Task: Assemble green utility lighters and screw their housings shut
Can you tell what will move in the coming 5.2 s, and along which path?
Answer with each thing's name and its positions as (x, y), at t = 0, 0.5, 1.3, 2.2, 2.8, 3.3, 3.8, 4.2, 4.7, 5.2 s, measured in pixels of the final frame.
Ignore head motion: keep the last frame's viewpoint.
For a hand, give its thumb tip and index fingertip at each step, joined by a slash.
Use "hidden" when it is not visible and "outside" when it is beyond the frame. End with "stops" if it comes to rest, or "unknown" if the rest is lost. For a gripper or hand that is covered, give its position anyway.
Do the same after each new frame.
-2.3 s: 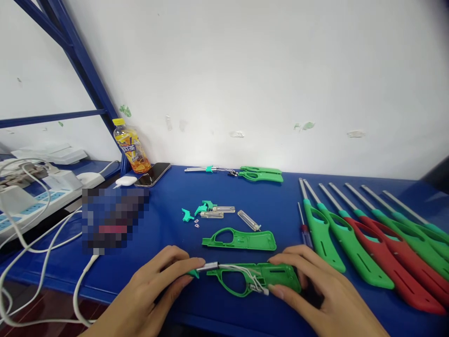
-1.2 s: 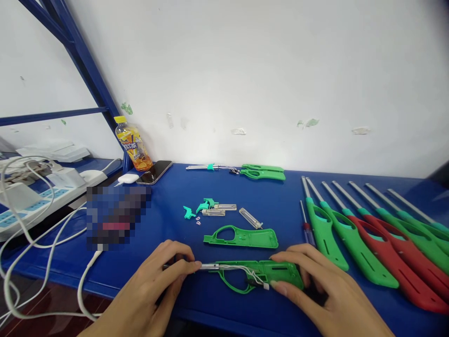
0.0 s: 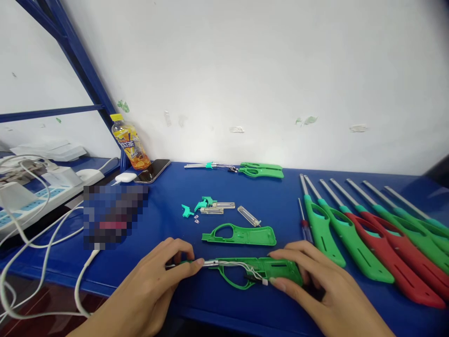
metal nozzle tube with teal collar and wires: (208, 263) (208, 262) (208, 262) (208, 261) (208, 260) (211, 256) stops
teal plastic trigger: (187, 211) (187, 211) (187, 211) (187, 211) (187, 211) (187, 211) (187, 211) (190, 212) (185, 211) (234, 262)
left hand: (171, 266)/(209, 262) (164, 271)/(218, 259) (164, 269)/(222, 258) (212, 273)/(223, 263) (231, 258)/(238, 266) (236, 252)/(240, 258) (220, 236)/(229, 237) (195, 214)/(195, 212) (190, 211)/(188, 211) (222, 255)/(240, 253)
right hand: (275, 274)/(269, 262) (275, 273)/(269, 260) (274, 281)/(270, 265) (272, 276)/(266, 277) stops

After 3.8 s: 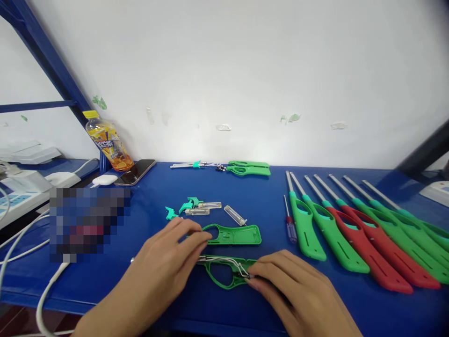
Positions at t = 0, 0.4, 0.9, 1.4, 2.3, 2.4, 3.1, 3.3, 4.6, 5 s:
teal plastic trigger: (171, 213) (174, 215) (169, 213) (216, 266) (232, 273) (232, 271) (233, 271) stops
left hand: (202, 239)/(212, 239) (178, 217)/(179, 214) (173, 214)/(172, 213) (202, 259)/(222, 256) (218, 264)/(232, 264) (219, 261)/(230, 264) (221, 261)/(226, 268) (221, 260)/(227, 267) (207, 258)/(231, 260) (203, 258)/(230, 260)

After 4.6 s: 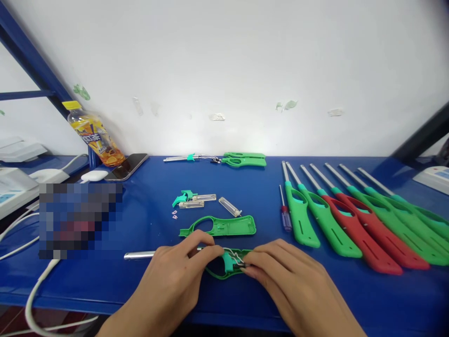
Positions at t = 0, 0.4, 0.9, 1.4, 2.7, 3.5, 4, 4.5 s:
teal plastic trigger: (229, 262) (228, 260) (227, 259) (227, 261) (223, 262) (223, 264) (222, 264) (219, 262)
left hand: (199, 250)/(224, 251) (195, 250)/(222, 251) (195, 250)/(223, 252) (222, 265)/(228, 257) (214, 265)/(226, 258) (215, 265)/(221, 266) (214, 266)/(221, 265) (217, 267)/(222, 254)
right hand: (250, 265)/(243, 270) (249, 266)/(242, 269) (248, 266)/(239, 266) (248, 266)/(240, 272) (245, 267)/(240, 274) (245, 270)/(236, 274) (253, 253)/(237, 257) (250, 251)/(233, 256)

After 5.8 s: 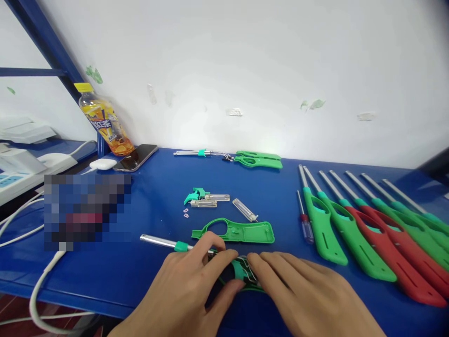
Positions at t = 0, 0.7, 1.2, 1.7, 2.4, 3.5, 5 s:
left hand: (234, 274)/(240, 257) (233, 270)/(237, 259) (232, 271)/(238, 260) (231, 273)/(240, 254) (199, 244)/(213, 247) (190, 251)/(221, 253) (215, 250)/(222, 252)
right hand: (273, 277)/(249, 259) (255, 254)/(244, 255) (256, 249)/(246, 251) stops

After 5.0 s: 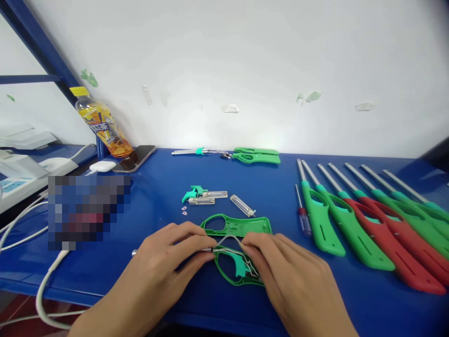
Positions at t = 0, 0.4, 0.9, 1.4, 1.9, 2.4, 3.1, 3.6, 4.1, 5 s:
left hand: (211, 245)/(218, 247) (209, 249)/(219, 248) (203, 247)/(219, 246) (201, 243)/(221, 251) (201, 238)/(223, 253) (200, 239)/(223, 255) (210, 258)/(229, 245) (201, 277)/(243, 249) (217, 256)/(232, 251) (225, 247)/(229, 257)
right hand: (250, 245)/(244, 246) (250, 244)/(244, 247) (250, 244)/(245, 248) (252, 246)/(245, 249) (250, 246)/(245, 249) (250, 247)/(243, 249) (249, 248)/(244, 252) (248, 247)/(243, 250) (249, 245)/(241, 237) (266, 276)/(261, 276)

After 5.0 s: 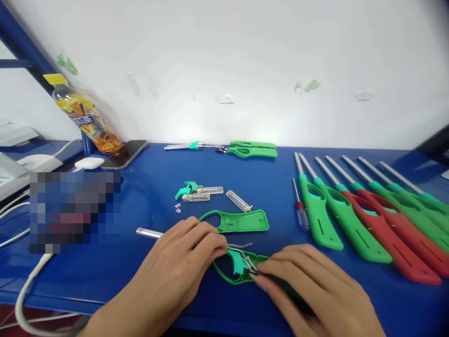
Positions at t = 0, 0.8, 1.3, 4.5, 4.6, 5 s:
clear plastic fuel tank: (239, 201) (239, 201) (239, 201) (258, 185) stops
left hand: (220, 246)/(225, 255) (231, 265)/(227, 260) (232, 267)/(226, 267) unknown
right hand: (264, 273)/(259, 274) (261, 278)/(258, 279) (272, 272)/(263, 273) (269, 182)/(265, 181) (269, 182)/(265, 180) (267, 185)/(265, 184)

